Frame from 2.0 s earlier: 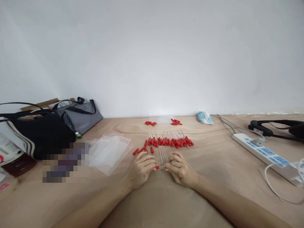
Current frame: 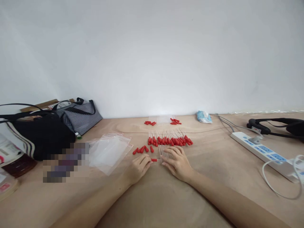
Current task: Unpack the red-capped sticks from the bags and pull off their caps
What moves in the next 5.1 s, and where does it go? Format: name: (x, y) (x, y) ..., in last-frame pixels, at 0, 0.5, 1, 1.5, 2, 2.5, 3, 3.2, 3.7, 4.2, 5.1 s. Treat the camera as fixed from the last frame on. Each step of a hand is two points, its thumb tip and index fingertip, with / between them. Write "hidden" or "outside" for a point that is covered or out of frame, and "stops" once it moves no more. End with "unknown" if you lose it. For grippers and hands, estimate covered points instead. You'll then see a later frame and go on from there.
red cap: (154, 160) (155, 165) (146, 160) (138, 143) hidden hidden hidden hidden hidden hidden hidden
clear stick: (162, 160) (163, 165) (167, 159) (172, 151) hidden hidden hidden hidden hidden hidden hidden
red cap: hidden hidden hidden (149, 142) (149, 142) (144, 145) (155, 161) (155, 161) (157, 164) (157, 165) (131, 146)
clear stick: hidden hidden hidden hidden hidden (151, 138) (164, 161) (165, 160) (165, 164) (165, 165) (171, 155)
left hand: (150, 162)/(151, 164) (155, 166)/(156, 166) (148, 162)/(151, 163) (140, 145)/(138, 143) (149, 139)/(145, 143) (144, 144)/(143, 147) (151, 161)/(151, 162) (154, 163)/(155, 158) (156, 165)/(159, 164) (155, 164)/(159, 167) (134, 145)/(134, 150)
right hand: (164, 163)/(160, 158) (166, 165)/(162, 165) (170, 161)/(166, 162) (176, 154)/(174, 153) (172, 152)/(169, 153) (173, 153)/(171, 149) (166, 161)/(163, 161) (168, 159)/(166, 160) (164, 165)/(161, 164) (167, 166)/(163, 165) (173, 153)/(171, 154)

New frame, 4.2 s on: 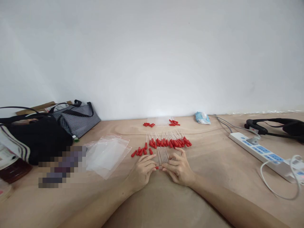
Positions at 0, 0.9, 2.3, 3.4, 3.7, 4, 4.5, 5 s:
red cap: (156, 168) (129, 148) hidden hidden hidden hidden hidden hidden
clear stick: (164, 167) (170, 157) hidden hidden hidden hidden hidden hidden
red cap: hidden hidden (154, 165) (145, 165) (131, 146) (134, 151) hidden hidden
clear stick: hidden hidden (163, 165) (170, 159) (173, 152) (171, 158) hidden hidden
red cap: hidden hidden hidden hidden hidden hidden (147, 145) (141, 150)
left hand: (153, 167)/(157, 170) (133, 147)/(133, 152) (153, 166)/(153, 166) (147, 164)/(150, 164) (131, 149)/(133, 144) (137, 150)/(135, 147) (151, 145)/(146, 145) (146, 149)/(144, 151)
right hand: (166, 168)/(162, 167) (172, 155)/(170, 156) (162, 166)/(159, 163) (173, 160)/(169, 159) (176, 154)/(170, 150) (174, 154)/(171, 156) (175, 151)/(175, 158) (174, 154)/(172, 148)

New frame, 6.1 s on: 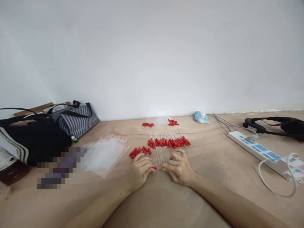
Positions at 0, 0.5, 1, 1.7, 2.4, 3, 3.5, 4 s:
red cap: (154, 168) (130, 146) (129, 152) hidden hidden hidden hidden hidden
clear stick: (163, 167) (174, 152) (171, 158) hidden hidden hidden hidden hidden
red cap: hidden hidden hidden (151, 141) (152, 164) (155, 166) (156, 168) (145, 157)
clear stick: hidden hidden hidden hidden (162, 163) (164, 166) (164, 168) (171, 154)
left hand: (154, 167)/(153, 171) (130, 148)/(133, 145) (129, 150)/(130, 149) (154, 140)/(150, 143) (149, 165)/(148, 165) (157, 167)/(158, 165) (157, 169)/(157, 170) (143, 156)/(146, 154)
right hand: (165, 168)/(161, 166) (177, 155)/(173, 153) (170, 156)/(170, 156) (173, 154)/(172, 156) (163, 168)/(160, 161) (165, 166)/(161, 166) (166, 168)/(163, 168) (175, 157)/(171, 154)

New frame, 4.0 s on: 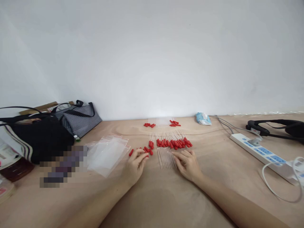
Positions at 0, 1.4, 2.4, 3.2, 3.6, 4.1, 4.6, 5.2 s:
red cap: hidden (148, 152) (158, 167) (133, 146) (130, 152) hidden hidden hidden
clear stick: hidden (159, 145) (166, 167) (167, 156) hidden hidden hidden hidden
red cap: hidden (147, 144) (147, 144) (147, 144) (147, 144) (147, 145) (150, 164) (156, 169)
clear stick: hidden (148, 137) (148, 137) (148, 137) (148, 137) (148, 138) (161, 163) (164, 170)
left hand: (144, 157)/(147, 154) (150, 153)/(148, 153) (157, 167)/(159, 169) (135, 147)/(132, 145) (132, 143)/(131, 149) (149, 142)/(145, 146) (151, 163)/(150, 165) (156, 170)/(158, 169)
right hand: (177, 157)/(173, 155) (172, 157)/(170, 145) (166, 168)/(164, 168) (168, 154)/(166, 156) (160, 159)/(163, 158) (178, 154)/(177, 157) (168, 167)/(166, 153) (165, 170)/(163, 169)

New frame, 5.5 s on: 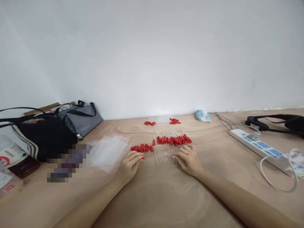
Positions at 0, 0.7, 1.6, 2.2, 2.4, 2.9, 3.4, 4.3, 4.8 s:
red cap: (143, 158) (134, 148) hidden hidden hidden hidden hidden hidden hidden
clear stick: (173, 156) (165, 154) hidden hidden hidden hidden hidden hidden hidden
red cap: (154, 142) (154, 142) (152, 140) (154, 163) (155, 163) (158, 165) (149, 160) (131, 143) hidden
clear stick: (154, 136) (154, 136) (155, 134) (164, 162) (165, 162) (166, 165) (169, 157) (167, 154) hidden
left hand: (142, 158)/(145, 158) (140, 146)/(137, 144) (153, 136)/(150, 140) (155, 163)/(154, 164) (157, 164)/(157, 163) (156, 165)/(157, 166) (146, 159)/(149, 158) (135, 140)/(135, 144) (157, 136)/(153, 142)
right hand: (175, 156)/(173, 157) (166, 152)/(164, 153) (175, 150)/(174, 153) (165, 165)/(162, 158) (164, 164)/(161, 161) (165, 164)/(163, 164) (173, 156)/(169, 153) (166, 151)/(166, 152) (174, 151)/(174, 154)

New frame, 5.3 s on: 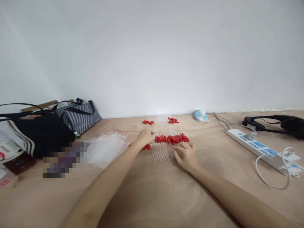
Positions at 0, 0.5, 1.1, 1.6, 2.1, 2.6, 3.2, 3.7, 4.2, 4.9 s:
red cap: (154, 136) (151, 162) (153, 164) (146, 158) (126, 143) (130, 148) hidden hidden hidden hidden
clear stick: hidden (161, 161) (162, 164) (172, 149) (169, 151) (170, 153) hidden hidden hidden hidden
red cap: hidden hidden hidden hidden hidden (156, 140) (156, 137) (152, 162) (155, 165) (136, 147)
clear stick: hidden hidden hidden hidden hidden hidden (158, 132) (162, 160) (163, 165) (172, 148)
left hand: (154, 135)/(153, 138) (153, 162)/(152, 162) (153, 164)/(153, 167) (144, 158)/(147, 158) (128, 143)/(125, 141) (132, 144)/(132, 144) (158, 137)/(157, 138) (148, 165)/(150, 164) (154, 165)/(154, 167) (134, 150)/(137, 146)
right hand: (174, 150)/(173, 149) (160, 161)/(156, 158) (162, 165)/(159, 164) (173, 151)/(169, 149) (169, 148)/(167, 149) (170, 149)/(169, 152) (175, 148)/(173, 149) (161, 166)/(159, 158) (162, 166)/(158, 165) (174, 151)/(169, 148)

